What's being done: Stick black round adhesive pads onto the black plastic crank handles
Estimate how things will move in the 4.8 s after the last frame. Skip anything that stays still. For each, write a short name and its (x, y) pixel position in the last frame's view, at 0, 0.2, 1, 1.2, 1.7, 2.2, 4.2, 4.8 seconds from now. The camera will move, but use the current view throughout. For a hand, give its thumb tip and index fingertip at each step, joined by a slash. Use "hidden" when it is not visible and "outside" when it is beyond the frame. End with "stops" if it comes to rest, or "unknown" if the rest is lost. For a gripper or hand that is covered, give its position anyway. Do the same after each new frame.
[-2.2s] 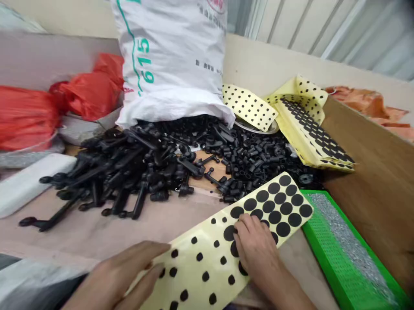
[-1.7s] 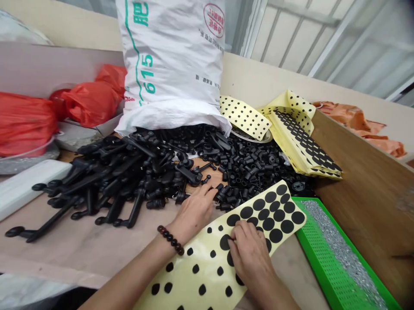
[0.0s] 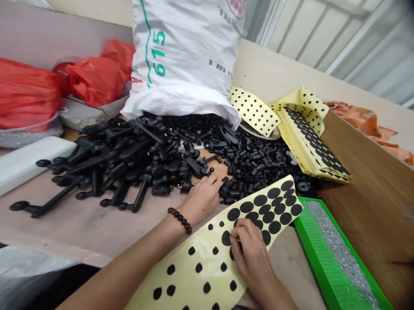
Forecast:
black plastic crank handle: (223, 183) (223, 183) (221, 208) (226, 232) (226, 235) (226, 231) hidden hidden
black round adhesive pad: (226, 238) (229, 239) (247, 229) (238, 229) (234, 229) (232, 228) hidden hidden
left hand: (215, 191)/(224, 187) (216, 192)/(224, 187) (223, 207)/(227, 205) (228, 229)/(231, 218) (227, 226)/(234, 220) (227, 225)/(232, 216) (154, 239)/(160, 225) (189, 199)/(195, 194)
right hand: (237, 236)/(232, 243) (236, 242)/(229, 250) (255, 228)/(256, 236) (253, 228)/(254, 236) (246, 228)/(248, 235) (242, 228)/(245, 236) (242, 249)/(239, 250) (243, 253)/(237, 259)

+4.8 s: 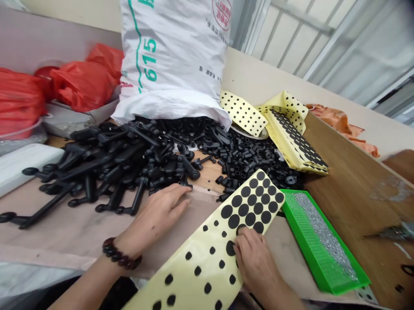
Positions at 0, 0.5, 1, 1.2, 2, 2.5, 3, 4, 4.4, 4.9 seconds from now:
black plastic crank handle: (184, 183) (187, 186) (192, 206) (197, 207) (218, 210) (217, 229) (215, 237) (217, 230) (212, 232) (210, 250)
black round adhesive pad: (231, 248) (233, 266) (236, 242) (233, 239) (238, 214) (231, 231) (226, 231) (223, 231) (217, 231) (213, 248)
left hand: (188, 198)/(193, 193) (188, 187)/(192, 180) (192, 205)/(196, 204) (197, 202)/(200, 195) (222, 214)/(218, 213) (224, 239)/(232, 224) (222, 229)/(233, 228) (226, 227)/(229, 228) (221, 228)/(220, 224) (215, 256)/(215, 241)
right hand: (241, 244)/(236, 251) (242, 266)/(244, 272) (253, 242)/(255, 249) (249, 240)/(250, 246) (252, 212)/(254, 220) (244, 228)/(248, 235) (239, 230)/(243, 237) (234, 229)/(235, 238) (239, 221)/(229, 228) (232, 240)/(220, 241)

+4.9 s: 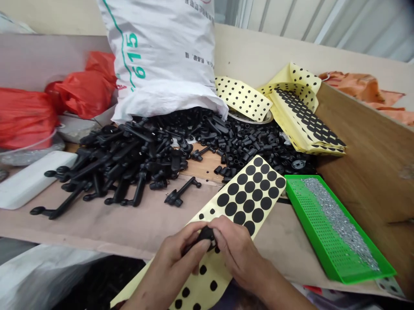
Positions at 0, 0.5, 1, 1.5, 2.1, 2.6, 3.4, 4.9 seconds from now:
yellow backing sheet with black round pads: (215, 234) (215, 234) (215, 234) (215, 234) (215, 234) (208, 240) (210, 235) (209, 235)
black round adhesive pad: (239, 246) (239, 246) (239, 246) (239, 246) (239, 246) (234, 257) (235, 253) (237, 257)
left hand: (203, 242)/(208, 229) (153, 237)/(156, 221) (177, 205)/(179, 192) (179, 200)/(181, 187) (181, 198)/(183, 186) (181, 197)/(183, 186) (213, 273)/(226, 272) (201, 229)/(216, 220)
right hand: (221, 228)/(210, 229) (249, 243)/(242, 243) (246, 241)/(242, 242) (245, 245)/(241, 251) (245, 245)/(240, 254) (241, 258)/(235, 265) (243, 258)/(236, 262) (247, 257)/(245, 265)

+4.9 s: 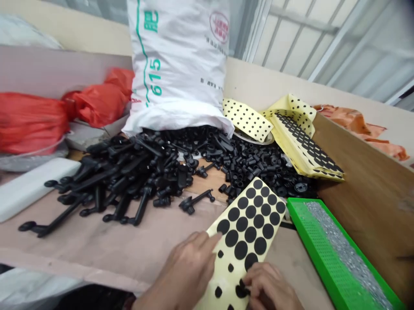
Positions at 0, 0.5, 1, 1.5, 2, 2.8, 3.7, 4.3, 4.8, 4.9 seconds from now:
black plastic crank handle: (197, 200) (205, 212) (193, 204) (220, 231) (227, 237) (224, 243) (219, 241) (220, 244) (220, 250) (219, 251)
black round adhesive pad: (243, 289) (249, 273) (251, 273) (236, 233) (234, 235) (232, 238) (232, 235) (231, 242) (230, 245) (229, 245)
left hand: (207, 254)/(223, 244) (197, 206)/(206, 210) (190, 212)/(192, 196) (219, 241)/(225, 221) (225, 248)/(231, 224) (223, 245)/(233, 230) (219, 245)/(227, 226) (219, 248)/(228, 229) (219, 251)/(230, 231) (218, 252)/(230, 232)
right hand: (255, 290)/(255, 301) (257, 279)/(262, 285) (262, 279)/(267, 284) (250, 239)/(251, 241) (247, 241)/(250, 246) (244, 242)/(249, 247) (241, 241)/(248, 247) (242, 251)/(246, 256) stops

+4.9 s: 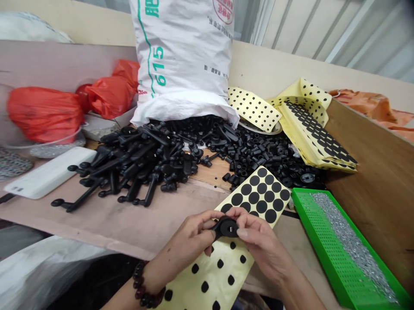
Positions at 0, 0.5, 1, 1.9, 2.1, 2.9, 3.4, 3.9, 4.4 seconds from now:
black plastic crank handle: (217, 231) (215, 235) (214, 232) (213, 237) (212, 239) (211, 239) (209, 230) (213, 232) (215, 231)
black round adhesive pad: (228, 227) (225, 232) (224, 229) (223, 231) (222, 231) (221, 233) (218, 229) (224, 230) (232, 236)
left hand: (218, 233)/(231, 217) (218, 230)/(228, 222) (221, 232)/(226, 220) (215, 226)/(225, 223) (215, 226)/(225, 224) (214, 228)/(223, 225) (214, 226)/(216, 224) (219, 236)/(226, 222) (218, 235)/(225, 220)
right hand: (240, 233)/(245, 236) (235, 232)/(241, 236) (234, 232)/(240, 236) (235, 233)/(241, 236) (233, 233)/(239, 238) (229, 233)/(235, 236) (243, 216)/(237, 214) (235, 246)/(228, 251) (242, 232)/(242, 242)

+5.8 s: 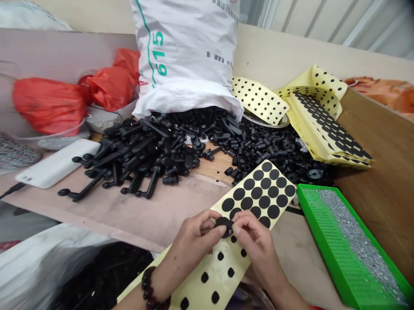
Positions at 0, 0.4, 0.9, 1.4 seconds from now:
black plastic crank handle: (217, 226) (215, 226) (207, 243) hidden
black round adhesive pad: (224, 226) (222, 226) (216, 238) hidden
left hand: (224, 227)/(224, 224) (223, 223)/(223, 219) (211, 248)/(221, 233) (175, 268)/(191, 249)
right hand: (236, 225)/(235, 235) (243, 218)/(233, 218) (222, 233)/(210, 230) (258, 235)/(255, 232)

